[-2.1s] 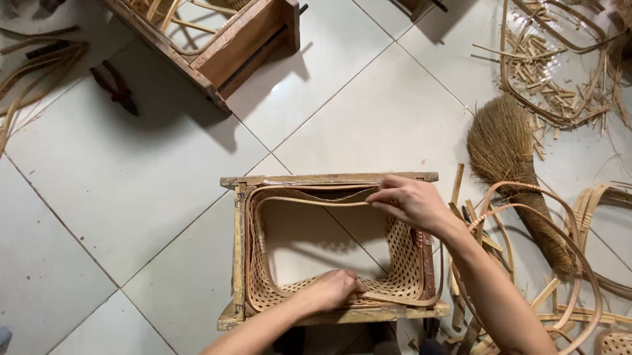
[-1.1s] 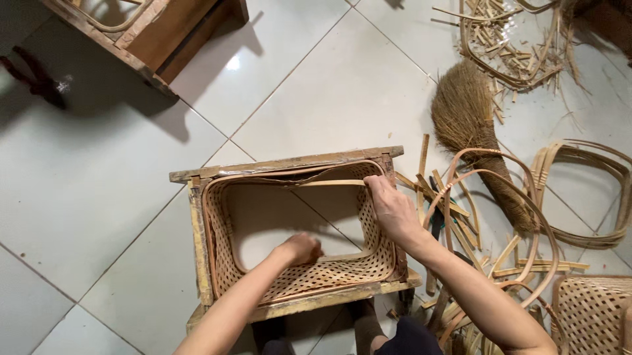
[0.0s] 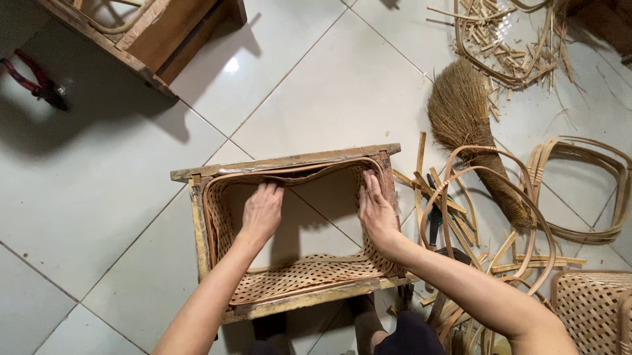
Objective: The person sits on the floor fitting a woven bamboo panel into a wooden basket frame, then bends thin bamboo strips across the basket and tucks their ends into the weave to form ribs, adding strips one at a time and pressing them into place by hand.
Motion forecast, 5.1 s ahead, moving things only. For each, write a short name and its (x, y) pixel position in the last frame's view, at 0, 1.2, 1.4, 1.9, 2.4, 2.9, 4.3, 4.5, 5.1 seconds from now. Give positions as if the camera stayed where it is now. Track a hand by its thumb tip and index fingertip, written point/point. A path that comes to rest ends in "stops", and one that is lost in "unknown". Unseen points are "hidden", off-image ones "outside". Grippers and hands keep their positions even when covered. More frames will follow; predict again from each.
knife with long wooden handle: (436, 237) (436, 237) (436, 237) (436, 237) (436, 237) (459, 262) (396, 311) (394, 311) (383, 326)
left hand: (273, 196)/(278, 187) (253, 261)/(248, 254) (252, 264)/(248, 261) (280, 280)/(299, 275) (303, 296)/(305, 285) (300, 307)/(306, 292) (297, 298)/(299, 288) stops
right hand: (377, 213)/(362, 186) (302, 247)/(302, 242) (305, 248)/(305, 241) (318, 272)/(310, 275) (432, 221)/(424, 213) (430, 288)/(441, 267) (330, 303)/(321, 278) (323, 300)/(316, 278) (329, 309)/(315, 284)

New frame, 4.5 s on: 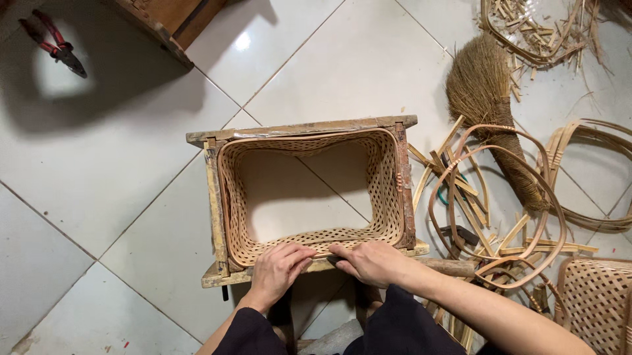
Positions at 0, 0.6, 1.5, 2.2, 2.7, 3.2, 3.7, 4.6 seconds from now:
knife with long wooden handle: (410, 266) (396, 282) (387, 264) (391, 257) (376, 112) (370, 90) (399, 116) (395, 247)
left hand: (310, 261)/(312, 252) (311, 265)/(311, 252) (276, 277)/(278, 250) (273, 278)/(276, 253) (288, 144)/(295, 128) (294, 135)/(295, 126) (295, 140)/(296, 124) (371, 278)/(391, 253)
right hand: (335, 264)/(329, 244) (340, 274)/(328, 250) (321, 264)/(316, 243) (327, 262)/(311, 248) (327, 122)/(324, 120) (314, 126)/(328, 119) (343, 114)/(340, 114) (440, 224)/(437, 219)

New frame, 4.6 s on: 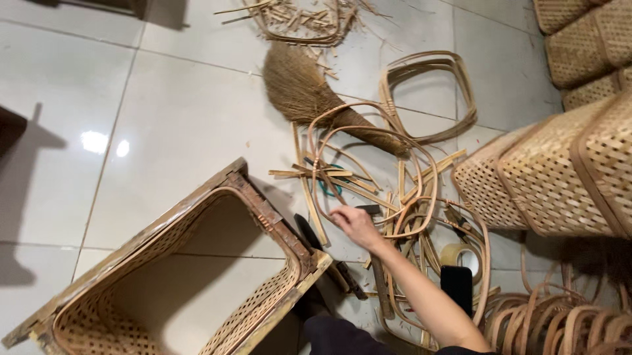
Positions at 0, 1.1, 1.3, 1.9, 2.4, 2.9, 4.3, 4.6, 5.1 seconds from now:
bamboo hoop: (428, 99) (429, 103) (431, 99) (289, 106) (207, 202) (236, 232) (215, 242) (216, 249) (213, 249)
right hand: (334, 215)/(331, 212) (408, 113)/(414, 105) (423, 110)/(429, 103) (275, 214)/(276, 211) (227, 301)/(187, 310) (238, 323)/(195, 337) (206, 326)/(184, 329) (238, 182)/(244, 170) (237, 179)/(240, 178)

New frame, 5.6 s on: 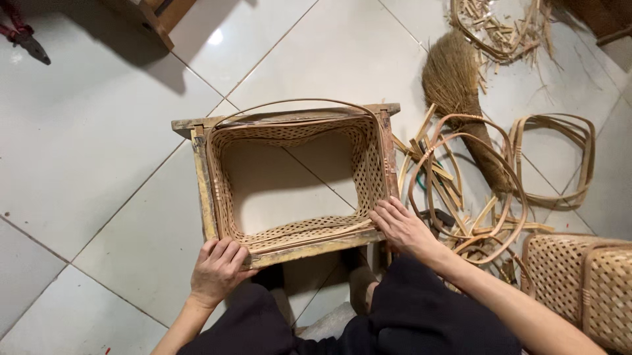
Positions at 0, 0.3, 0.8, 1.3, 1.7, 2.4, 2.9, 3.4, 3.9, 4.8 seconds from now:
bamboo hoop: (296, 176) (296, 181) (291, 185) (293, 186) (296, 179) (299, 186) (300, 185) (296, 187) (289, 189) (285, 189)
left hand: (255, 272)/(241, 250) (259, 269)/(240, 251) (256, 276)/(236, 256) (256, 271)/(239, 250) (255, 266)/(238, 248) (214, 154)/(198, 151) (220, 159)/(193, 156) (268, 148)/(280, 131) (302, 159)/(296, 159) (301, 158)/(299, 155)
right hand: (378, 233)/(372, 206) (384, 231)/(374, 217) (381, 238)/(371, 225) (384, 241)/(377, 222) (297, 112)/(285, 102) (305, 138)/(297, 132) (307, 157)/(305, 156) (302, 158)/(299, 150) (376, 171)/(389, 163) (380, 154)/(382, 154)

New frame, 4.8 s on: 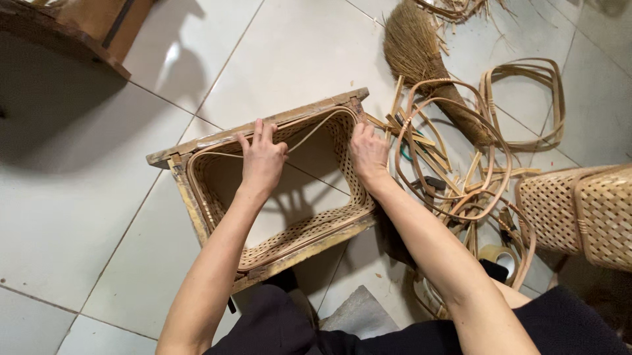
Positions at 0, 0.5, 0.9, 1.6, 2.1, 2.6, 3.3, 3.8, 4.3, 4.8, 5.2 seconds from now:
bamboo hoop: (279, 189) (279, 192) (278, 185) (292, 187) (296, 178) (296, 175) (294, 180) (293, 180) (285, 190) (295, 181) (296, 176)
left hand: (287, 155)/(284, 153) (281, 143)/(281, 145) (284, 143)/(282, 141) (285, 152)/(279, 150) (298, 140)/(266, 105) (297, 137)/(266, 111) (296, 136)/(267, 117) (294, 139)/(270, 116) (324, 228)/(320, 221) (311, 232)/(317, 210) (317, 231)/(318, 215)
right hand: (363, 134)/(365, 134) (367, 156)/(370, 151) (385, 213)/(371, 197) (358, 129)/(351, 100) (305, 238)/(308, 228) (297, 237)/(302, 228) (291, 228)/(296, 220) (309, 225)/(307, 215) (373, 206)/(378, 200) (205, 207)/(221, 201) (209, 202)/(226, 199)

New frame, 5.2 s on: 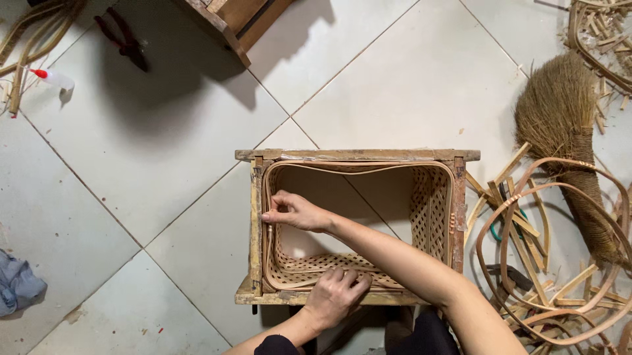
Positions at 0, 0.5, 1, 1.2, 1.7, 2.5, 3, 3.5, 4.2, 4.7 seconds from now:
wooden frame with woven bamboo basket: (357, 225) (357, 225) (333, 229) (322, 211) (340, 210) (332, 252) (335, 254) (335, 254) (335, 254) (330, 260)
bamboo hoop: (357, 225) (349, 232) (319, 223) (306, 205) (326, 196) (334, 244) (338, 246) (338, 246) (338, 246) (333, 257)
thin straight bamboo strip: hidden hidden (550, 230) (548, 235) (587, 193) (403, 353) (398, 280) (359, 240) (343, 233) (357, 210)
left hand: (358, 292)/(365, 276) (351, 299)/(363, 282) (333, 300)/(346, 276) (305, 289)/(327, 256) (351, 315)/(371, 271) (413, 309)/(396, 274) (432, 284)/(429, 282) (408, 252)/(410, 253) (402, 253)/(407, 260) (404, 232)/(401, 236)
right hand: (264, 219)/(281, 219) (258, 224)/(269, 222) (411, 209)/(408, 203) (507, 192)/(510, 184) (533, 159)/(539, 153) (363, 206)/(368, 196) (356, 209)/(362, 199) (302, 166)/(308, 162) (292, 171)/(297, 171) (349, 175)/(340, 154)

